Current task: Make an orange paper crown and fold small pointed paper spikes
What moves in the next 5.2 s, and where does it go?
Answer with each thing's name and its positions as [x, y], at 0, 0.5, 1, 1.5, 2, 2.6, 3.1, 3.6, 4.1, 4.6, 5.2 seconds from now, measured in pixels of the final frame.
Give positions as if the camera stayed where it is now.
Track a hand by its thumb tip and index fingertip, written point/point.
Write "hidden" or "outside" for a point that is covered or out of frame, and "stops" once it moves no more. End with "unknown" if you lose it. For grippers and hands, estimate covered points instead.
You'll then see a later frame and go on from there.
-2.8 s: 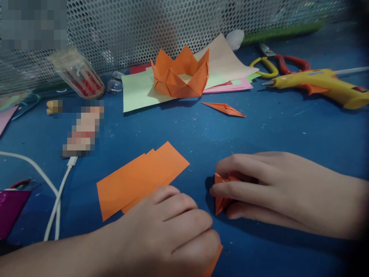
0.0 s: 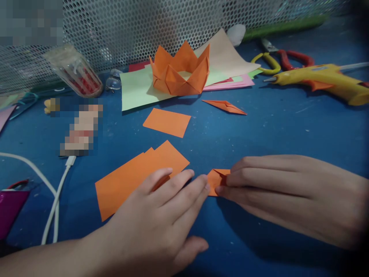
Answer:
folded orange paper spike: [219, 182] [217, 183] [214, 180] [209, 183] [222, 185] [220, 184] [219, 183] [218, 181] [220, 182] [220, 184] [218, 193]
left hand: [210, 227]/[208, 190] [210, 229]/[207, 196] [207, 219]/[212, 199] [196, 201]/[198, 201] [210, 181]/[198, 202] [200, 185]/[199, 201] [200, 201]/[200, 195] [198, 208]/[199, 200] [192, 221]/[200, 202] [186, 219]/[196, 198] [187, 219]/[201, 197]

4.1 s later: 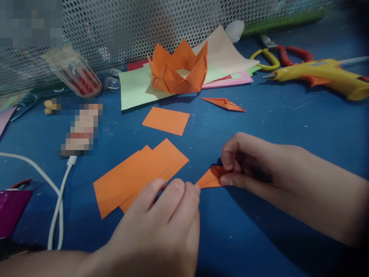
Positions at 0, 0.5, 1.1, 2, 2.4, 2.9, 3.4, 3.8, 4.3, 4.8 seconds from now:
folded orange paper spike: [216, 176] [216, 177] [214, 186] [219, 188] [217, 177] [206, 176] [215, 174] [216, 171] [217, 178] [219, 180]
left hand: [189, 211]/[197, 196] [183, 211]/[194, 192] [185, 211]/[198, 191] [199, 211]/[197, 179] [197, 207]/[198, 181] [198, 200]/[195, 186] [192, 200]/[193, 179] [193, 200]/[203, 180] [197, 202]/[203, 181] [193, 200]/[203, 177]
right hand: [221, 171]/[230, 174] [223, 169]/[204, 176] [209, 177]/[208, 184] [207, 167]/[204, 179] [207, 174]/[201, 175] [214, 170]/[207, 182] [211, 169]/[202, 176] [204, 169]/[205, 175] [211, 162]/[207, 177] [213, 164]/[208, 177]

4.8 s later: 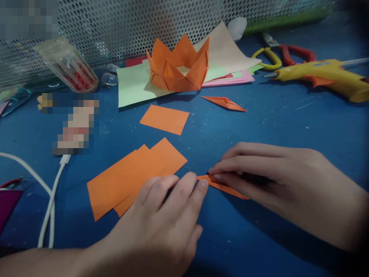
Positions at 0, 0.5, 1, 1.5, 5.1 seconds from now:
folded orange paper spike: [222, 186] [219, 185] [214, 189] [213, 189] [235, 195]
left hand: [192, 210]/[203, 182] [202, 214]/[206, 186] [203, 222]/[205, 189] [202, 223]/[195, 187] [232, 265]/[229, 197]
right hand: [215, 169]/[209, 182] [219, 170]/[216, 188] [225, 188]/[213, 204] [232, 196]/[212, 207] [237, 217]/[239, 200]

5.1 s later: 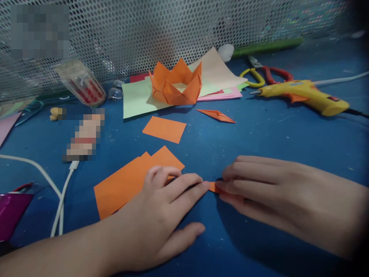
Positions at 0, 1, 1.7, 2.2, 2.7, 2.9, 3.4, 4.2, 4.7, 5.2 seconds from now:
folded orange paper spike: [214, 187] [209, 204] [217, 128] [217, 129] [216, 127] [214, 126] stops
orange paper rectangle: [165, 129] [165, 129] [165, 129] [161, 130] [163, 132] [163, 132] [169, 129] [203, 204] [197, 186] [198, 188]
left hand: [205, 224]/[209, 188] [192, 201]/[192, 225] [177, 173]/[166, 142] [176, 174]/[158, 139] [181, 188]/[169, 146] [180, 188]/[166, 146] [172, 180]/[159, 138] [199, 198]/[160, 204] [162, 178]/[176, 187] [191, 220]/[179, 193]
right hand: [217, 204]/[221, 193] [233, 226]/[234, 230] [227, 134]/[209, 104] [229, 133]/[225, 136] [230, 135]/[207, 132] [227, 140]/[203, 142] [219, 143]/[198, 136] [227, 213]/[179, 227] [221, 206]/[177, 195] [211, 195]/[192, 194]

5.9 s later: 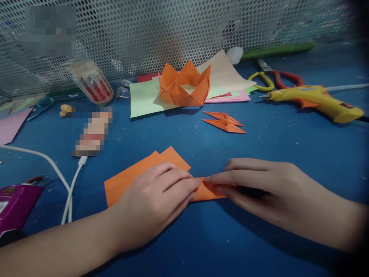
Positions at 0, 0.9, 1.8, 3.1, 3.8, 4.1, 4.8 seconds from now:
orange paper rectangle: [208, 189] [204, 185] [203, 183] [201, 183] [202, 184] [204, 188] [210, 179]
left hand: [193, 186]/[200, 189] [185, 181]/[191, 186] [191, 193]/[193, 189] [175, 201]/[174, 199] [171, 182]/[187, 180] [172, 179]/[186, 195] [192, 197]/[199, 204]
right hand: [223, 180]/[203, 189] [218, 174]/[203, 184] [223, 179]/[209, 183] [242, 192]/[219, 190] [221, 181]/[207, 189] [216, 192]/[208, 191] [210, 197]/[211, 210]

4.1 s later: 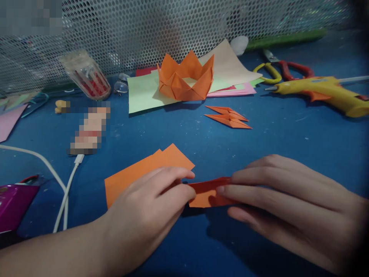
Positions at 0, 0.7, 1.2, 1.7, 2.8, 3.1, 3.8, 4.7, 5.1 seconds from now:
orange paper rectangle: [213, 193] [220, 182] [220, 188] [212, 181] [216, 183] [222, 193] [242, 223] [236, 213] [234, 212]
left hand: [175, 183]/[190, 200] [199, 205]/[206, 211] [187, 191]/[199, 205] [185, 196]/[196, 186] [186, 197]/[203, 202] [189, 196]/[207, 194] [202, 219]/[209, 207] [219, 207]/[223, 179] [190, 206]/[201, 195]
right hand: [229, 199]/[218, 197] [221, 205]/[220, 218] [216, 223]/[216, 209] [210, 187]/[215, 204] [211, 188]/[227, 207] [214, 193]/[209, 185] [228, 185]/[207, 190] [226, 184]/[204, 177] [229, 182]/[202, 178]

